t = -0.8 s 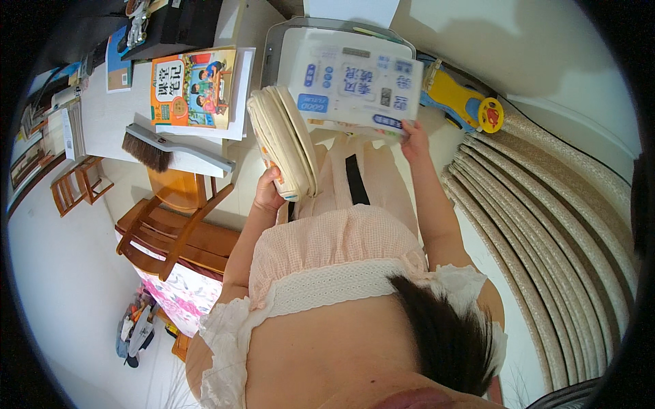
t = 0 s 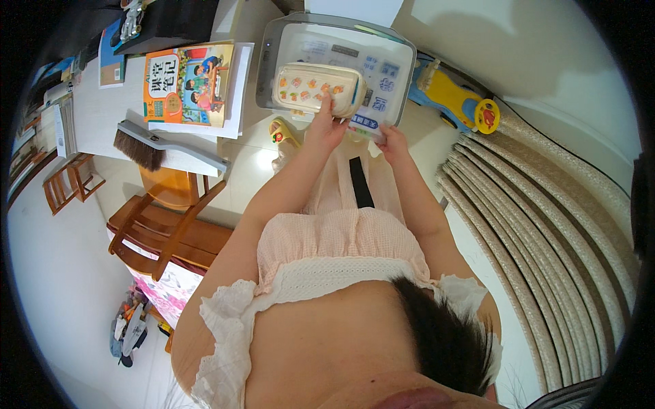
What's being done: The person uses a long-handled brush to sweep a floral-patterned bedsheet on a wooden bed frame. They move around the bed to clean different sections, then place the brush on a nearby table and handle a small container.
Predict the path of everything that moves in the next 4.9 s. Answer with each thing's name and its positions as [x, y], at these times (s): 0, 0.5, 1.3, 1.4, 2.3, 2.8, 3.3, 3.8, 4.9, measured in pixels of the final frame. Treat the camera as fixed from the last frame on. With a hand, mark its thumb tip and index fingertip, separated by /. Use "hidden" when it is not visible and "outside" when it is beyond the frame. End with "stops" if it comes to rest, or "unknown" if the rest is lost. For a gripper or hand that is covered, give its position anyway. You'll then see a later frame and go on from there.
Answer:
cream patterned pencil case: [318, 89] [324, 87] [321, 76] [322, 75] [326, 81] [328, 82] [328, 84] [328, 82] [332, 73]
white folder with blue Chinese characters: [348, 74] [348, 75] [347, 71] [348, 70] [326, 54] stops
blue stencil ruler: hidden hidden hidden hidden [360, 36] [349, 37] [338, 53] [335, 61] [335, 61]
left hand: [326, 95]/[335, 95] [332, 98]/[338, 108] [333, 99]/[336, 103] [333, 100]/[336, 103] [311, 93]/[313, 96] [305, 97]/[309, 98] [305, 98]/[307, 95] [309, 91]/[311, 93] [288, 73]/[308, 61]
right hand: [382, 125]/[380, 122] [388, 122]/[384, 118] [381, 111]/[398, 101] [383, 110]/[401, 100] [391, 48]/[389, 43] [378, 39]/[373, 36] [365, 53]/[358, 49] [386, 37]/[384, 32] [377, 81]/[381, 80]

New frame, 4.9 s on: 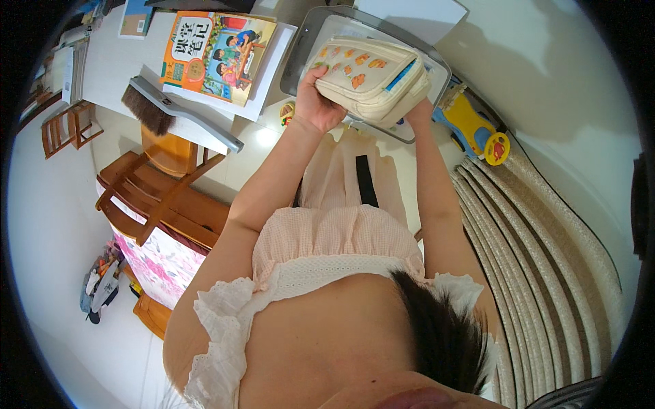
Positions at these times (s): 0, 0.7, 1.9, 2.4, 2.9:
cream patterned pencil case: [366, 78] [351, 90] [355, 106] [363, 87] [363, 86]
left hand: [326, 68]/[347, 60] [274, 79]/[335, 59] [300, 120]/[317, 118] [288, 127]/[300, 126] [266, 162]/[274, 160]
right hand: [404, 93]/[407, 93] [382, 155]/[377, 146] [382, 117]/[386, 102] [395, 94]/[399, 89] [400, 83]/[404, 74]

